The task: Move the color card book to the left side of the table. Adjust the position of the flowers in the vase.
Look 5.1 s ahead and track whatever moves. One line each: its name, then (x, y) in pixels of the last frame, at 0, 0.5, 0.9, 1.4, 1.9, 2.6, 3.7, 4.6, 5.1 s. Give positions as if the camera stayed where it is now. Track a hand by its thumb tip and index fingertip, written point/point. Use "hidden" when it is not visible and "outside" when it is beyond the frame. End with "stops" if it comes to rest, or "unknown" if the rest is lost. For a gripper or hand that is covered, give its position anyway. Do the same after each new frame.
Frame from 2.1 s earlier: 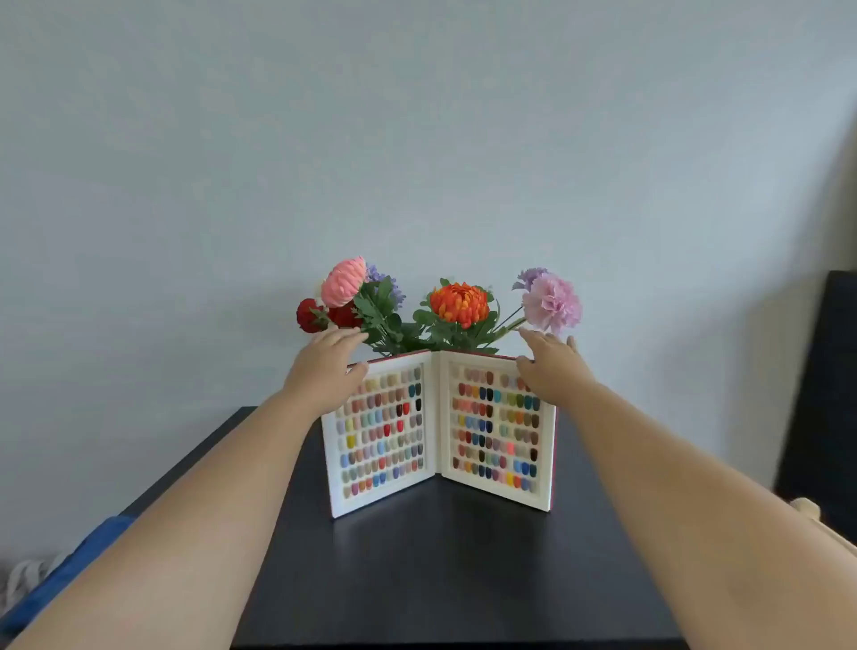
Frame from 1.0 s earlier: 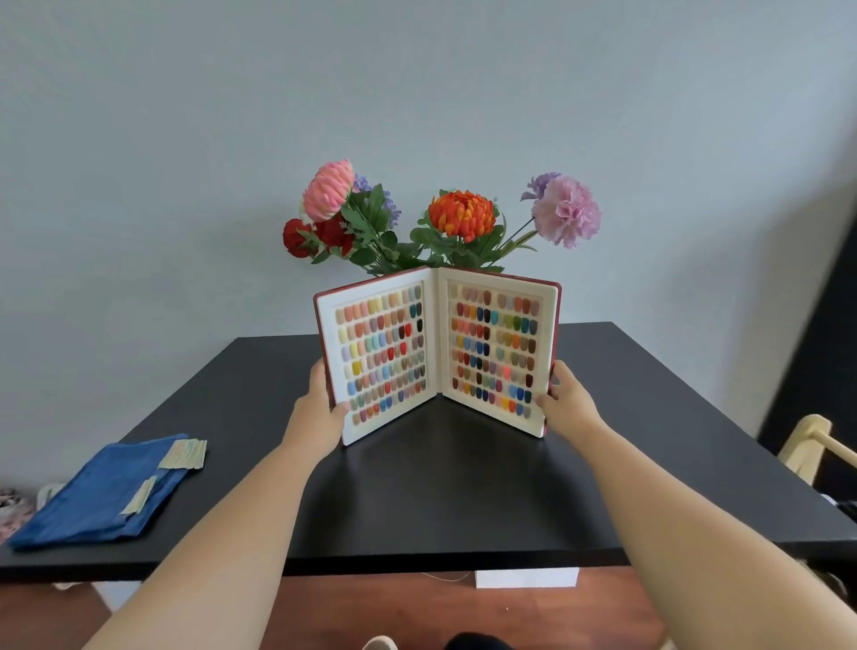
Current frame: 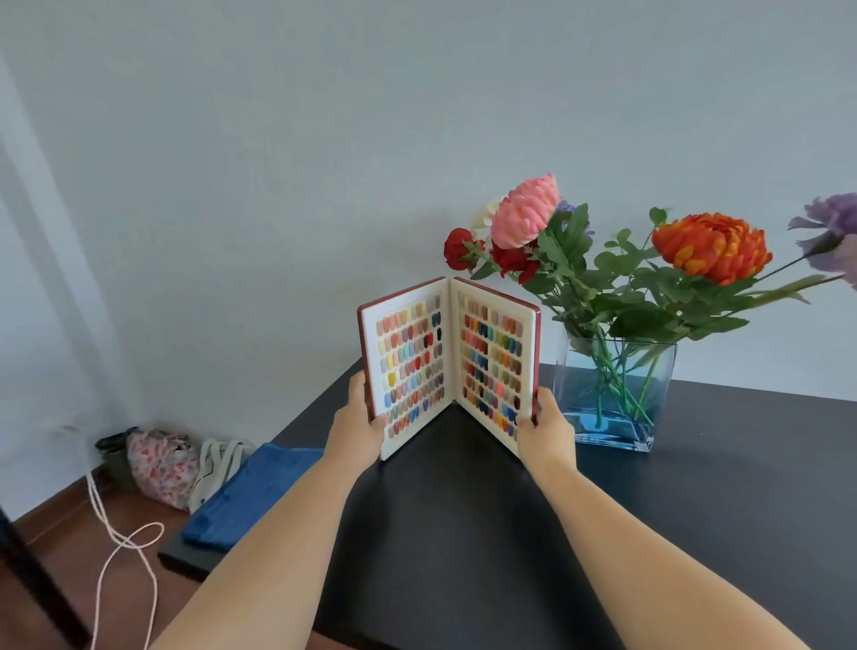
nail color card book: (450, 357) (430, 324) (430, 315) stops
pink chrysanthemum: (525, 212) (525, 212) (525, 212) (525, 212) (525, 212) (525, 212) (581, 184) (600, 187) (600, 187)
orange chrysanthemum: (711, 248) (711, 248) (711, 248) (711, 248) (711, 248) (711, 248) (711, 248) (711, 248) (684, 256)
light pink carnation: (841, 257) (841, 257) (841, 257) (841, 257) (841, 257) (841, 257) outside (789, 175) (822, 174)
left hand: (388, 414)/(371, 374) (377, 367)/(362, 337) (366, 351)/(353, 317) (369, 350)/(356, 314) (374, 344)/(353, 315) (541, 333)/(537, 306) (608, 277)/(576, 254) (597, 295)/(533, 256) (687, 297)/(694, 231)
right hand: (521, 415)/(527, 393) (486, 376)/(495, 355) (485, 365)/(495, 346) (487, 364)/(497, 347) (494, 354)/(514, 341) (676, 373)/(650, 358) (738, 290)/(738, 283) (706, 284)/(701, 274) (708, 282)/(700, 276)

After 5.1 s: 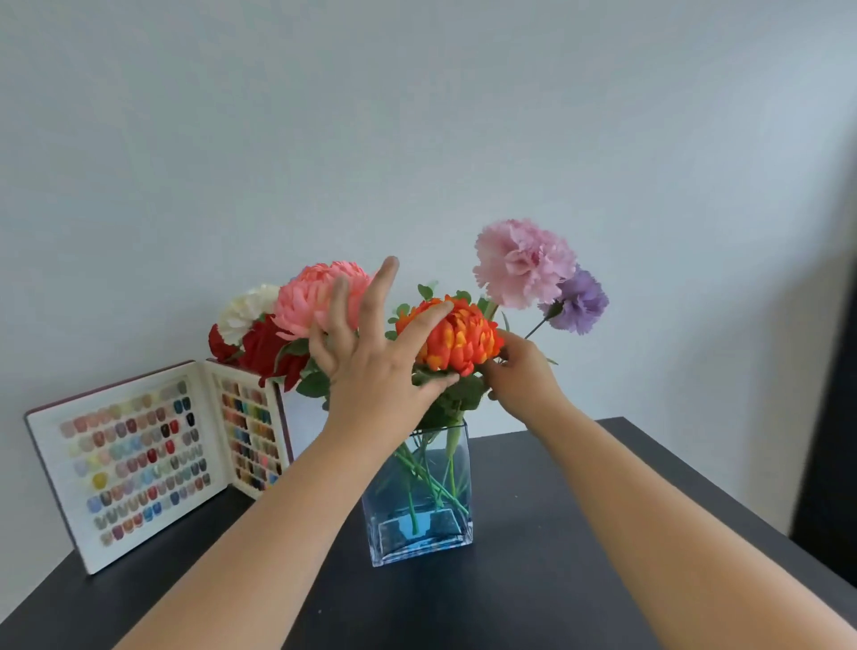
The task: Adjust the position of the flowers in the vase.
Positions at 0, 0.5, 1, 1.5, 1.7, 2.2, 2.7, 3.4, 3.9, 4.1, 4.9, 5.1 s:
pink chrysanthemum: (319, 298) (319, 298) (319, 298) (319, 298) (319, 298) (292, 304) (269, 315) (413, 240) (422, 226) (409, 260) (402, 267) (402, 267)
orange chrysanthemum: (451, 335) (419, 279) (421, 296) (411, 302) (415, 302) (407, 315) stops
light pink carnation: (524, 263) (513, 216) (482, 239) (529, 332) stops
left hand: (457, 384)/(447, 314) (421, 306)/(397, 285) (425, 315)/(402, 316) (417, 323)/(393, 329) (421, 328)/(403, 288) (320, 297)/(304, 269) (256, 351)/(242, 329) (392, 407)/(378, 395) (384, 361)/(388, 348) (401, 375)/(395, 353) (310, 426)/(312, 416) (330, 403)/(339, 394)
right hand: (478, 357)/(468, 354) (470, 320)/(470, 327) (462, 336)/(465, 344) (508, 373)/(502, 339) (431, 369)/(428, 362) (347, 399)/(345, 390) (365, 401)/(370, 383) (418, 358)/(415, 359) (433, 343)/(425, 354) (428, 367)/(435, 378) (439, 404)/(441, 365) (436, 402)/(442, 361)

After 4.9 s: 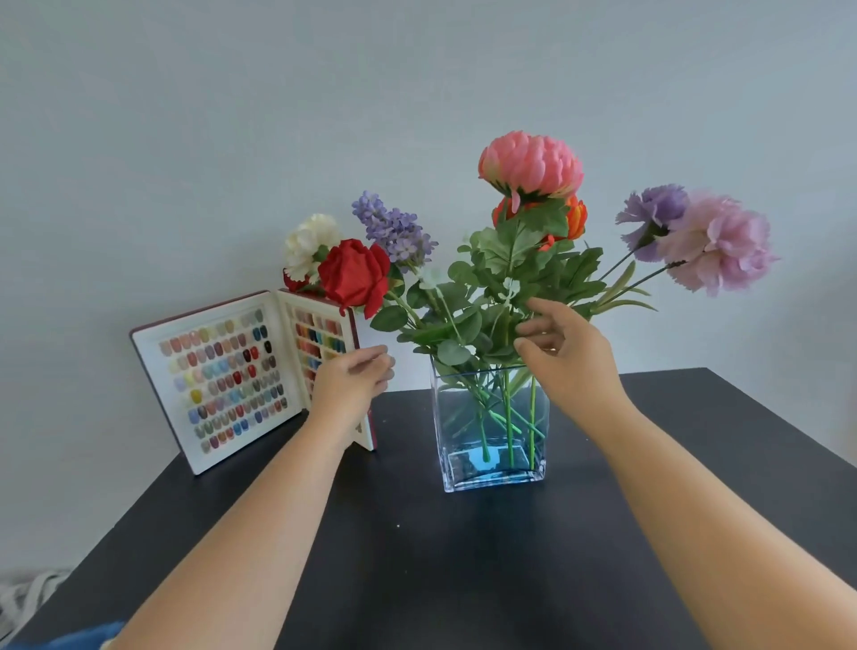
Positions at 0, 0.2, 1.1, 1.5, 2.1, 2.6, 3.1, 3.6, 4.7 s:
red rose: (296, 281) (296, 281) (302, 156) (308, 156) (371, 182) (420, 208) (460, 206) (483, 209) (513, 225)
red rose: (355, 276) (355, 276) (355, 276) (413, 252) (405, 234) (352, 285) (352, 285) (391, 217) (425, 227)
white carnation: (312, 245) (312, 245) (350, 185) (364, 174) (324, 216) (284, 258) stops
lavender flower spike: (394, 229) (394, 229) (394, 229) (426, 210) (431, 207) (409, 199) stops
left hand: (384, 358)/(385, 349) (402, 337)/(411, 329) (411, 298)/(404, 290) (415, 307)/(414, 289) (434, 340)/(442, 341) (445, 358)/(441, 361) (414, 321)/(404, 314) (411, 251)/(415, 263) (446, 281)/(445, 291)
right hand: (522, 340)/(525, 300) (519, 338)/(525, 296) (432, 381)/(414, 361) (445, 319)/(432, 281) (473, 316)/(453, 259) (418, 321)/(430, 291) (460, 304)/(474, 309) (483, 308)/(488, 294) (454, 325)/(467, 279)

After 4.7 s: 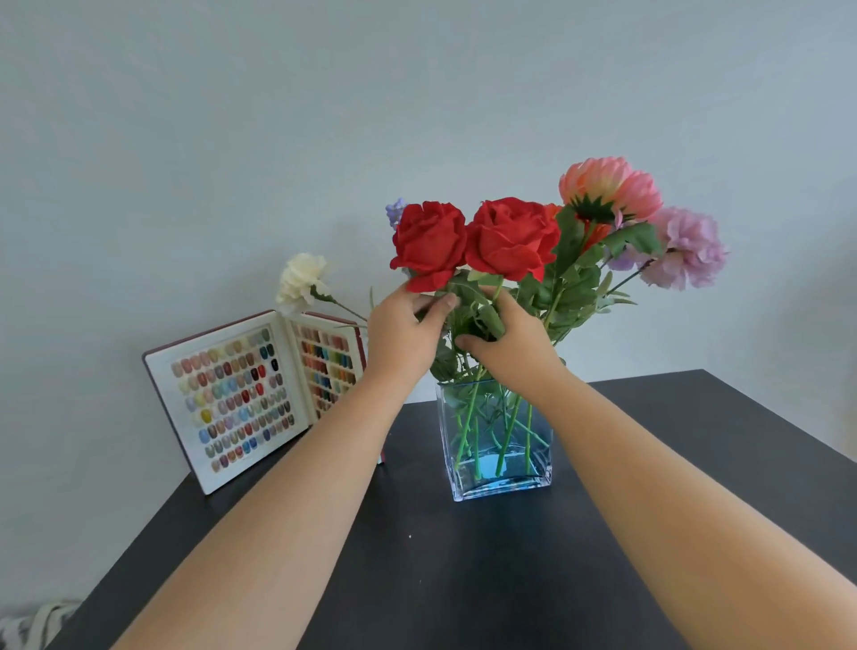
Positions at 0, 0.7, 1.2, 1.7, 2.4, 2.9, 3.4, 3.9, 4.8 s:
pink chrysanthemum: (609, 190) (609, 190) (609, 190) (609, 190) (609, 190) (609, 190) (609, 190) (609, 190) (629, 212)
orange chrysanthemum: (573, 225) (573, 225) (573, 225) (573, 225) (573, 225) (573, 225) (573, 225) (573, 225) (588, 238)
red rose: (512, 239) (498, 239) (524, 239) (536, 206) (532, 238) (544, 253) stops
red rose: (430, 244) (416, 260) (440, 250) (461, 209) (455, 229) (445, 246) stops
white carnation: (303, 281) (303, 281) (303, 281) (303, 281) (303, 281) (303, 281) (313, 262) (362, 122) (400, 195)
left hand: (451, 293)/(450, 303) (429, 309)/(429, 298) (462, 356)/(453, 339) (422, 333)/(426, 320) (467, 349)/(459, 330) (423, 365)/(417, 347) (407, 340)/(400, 321) (414, 267)/(414, 232) (435, 333)/(439, 311)
right hand: (459, 335)/(471, 291) (440, 337)/(449, 307) (453, 330)/(461, 304) (484, 300)/(487, 281) (494, 330)/(501, 292) (569, 347)/(557, 309) (562, 350)/(577, 333) (546, 345)/(571, 328) (558, 345)/(551, 328)

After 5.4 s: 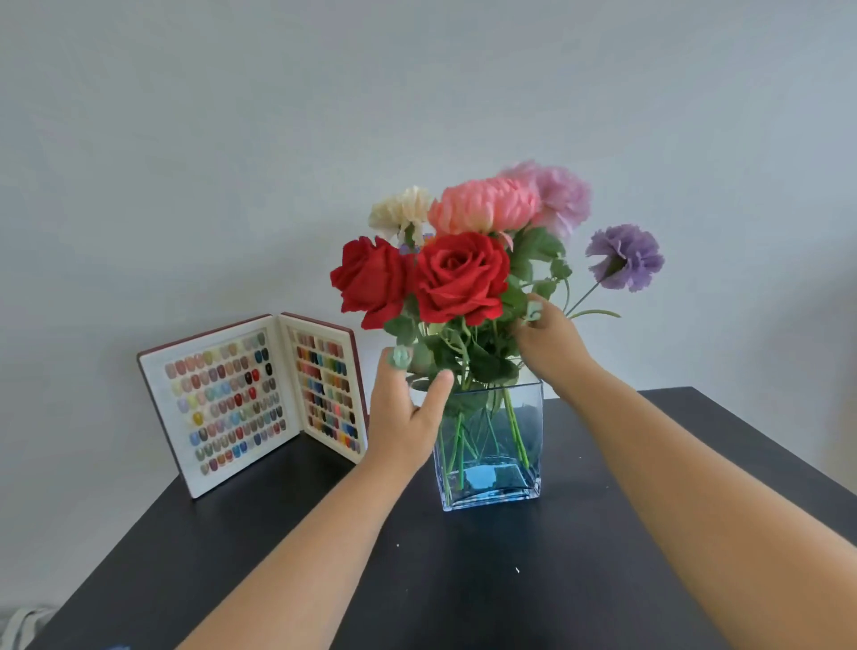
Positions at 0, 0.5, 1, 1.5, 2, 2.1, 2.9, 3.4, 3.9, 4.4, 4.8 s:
pink chrysanthemum: (485, 208) (491, 214) (479, 212) (465, 213) (453, 214) (448, 215) (445, 218) (442, 220) (435, 217) (439, 217) (445, 218)
orange chrysanthemum: hidden hidden hidden hidden (474, 246) (469, 231) (497, 243) (515, 251) (486, 253) (460, 255) (463, 253)
light pink carnation: (552, 198) (543, 197) (549, 201) (535, 201) (522, 203) (512, 201) (516, 203) (502, 198) (502, 204) (508, 206) (514, 207)
red rose: (462, 277) (464, 282) (455, 272) (440, 274) (423, 277) (420, 277) (407, 284) stops
red rose: (371, 280) (378, 260) (377, 261) (379, 260) (370, 262) (371, 260) (358, 273) (354, 280) stops
white carnation: (403, 212) (400, 213) (400, 214) (396, 214) (389, 217) (385, 217) (384, 220) (382, 220) (380, 221) (384, 217) (387, 217)
green eucalyptus sprig: (552, 277) (562, 284) (562, 284) (562, 284) (536, 275) (533, 261) (524, 297) (541, 262) (524, 299) (518, 313) (517, 308)
left hand: (447, 371)/(433, 358) (504, 347)/(443, 305) (504, 336)/(434, 305) (482, 336)/(443, 330) (480, 335)/(440, 335) (479, 335)/(438, 332) (474, 334)/(439, 327) (472, 334)/(454, 331) (474, 336)/(430, 313) (477, 334)/(421, 309) (480, 333)/(422, 308)
right hand: (515, 324)/(502, 311) (516, 339)/(502, 337) (519, 361)/(503, 333) (576, 340)/(550, 333) (529, 337)/(534, 340) (518, 327)/(531, 338) (536, 363)/(539, 370) (559, 297)/(561, 304) (534, 342)/(535, 342) (524, 370)/(537, 378) (525, 350)/(517, 336)

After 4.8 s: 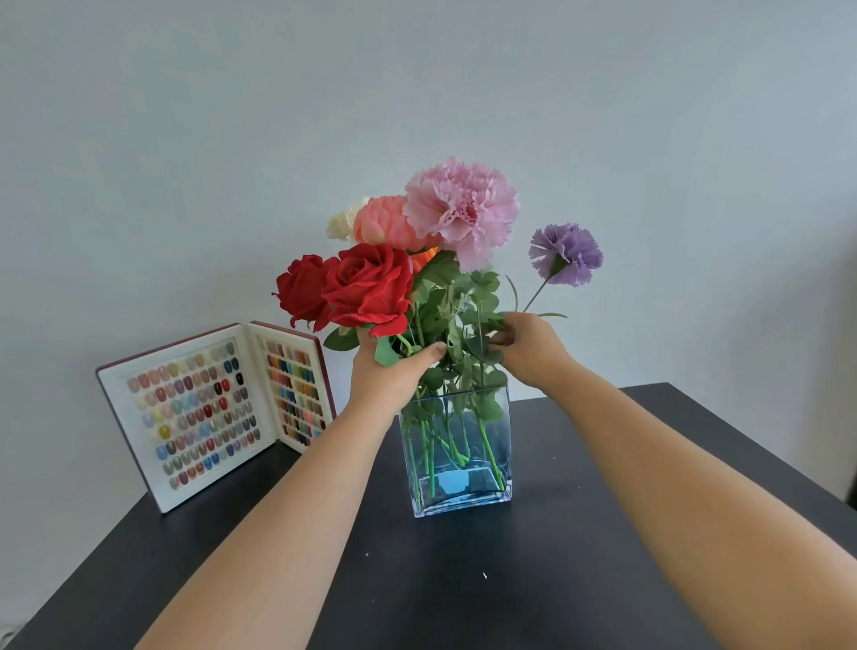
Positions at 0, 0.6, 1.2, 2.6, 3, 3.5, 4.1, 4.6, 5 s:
pink chrysanthemum: (388, 224) (397, 226) (402, 229) (386, 228) (365, 237) (360, 239) (357, 246) (354, 248) (353, 256)
orange chrysanthemum: (423, 257) (425, 265) (430, 269) (414, 262) (427, 260) (426, 259) (430, 258) (422, 256) (463, 236)
light pink carnation: (461, 210) (475, 224) (485, 230) (476, 215) (626, 289) stops
purple carnation: (566, 253) (566, 253) (511, 173) (543, 210) (547, 230) stops
red rose: (367, 287) (363, 290) (367, 288) (336, 295) (321, 303) (320, 303) (318, 313) (308, 315) (297, 324)
white carnation: (344, 222) (349, 220) (355, 220) (348, 219) (375, 206) (371, 207) (370, 211) (355, 213) (356, 213)
green eucalyptus sprig: (479, 311) (486, 332) (486, 332) (484, 301) (481, 283) (481, 283) (481, 283) (481, 283) hidden
left hand: (442, 337)/(386, 313) (433, 364)/(374, 329) (470, 367)/(387, 343) (445, 352)/(386, 342) (422, 349)/(382, 348) (418, 349)/(381, 338) (412, 351)/(375, 344) (422, 360)/(383, 358) (430, 385)/(369, 373)
right hand: (490, 353)/(482, 338) (517, 321)/(519, 318) (513, 291)/(496, 282) (470, 365)/(488, 349) (472, 366)/(501, 350) (446, 369)/(462, 387) (451, 384)/(459, 385) (449, 368)/(446, 382) (465, 359)/(463, 360)

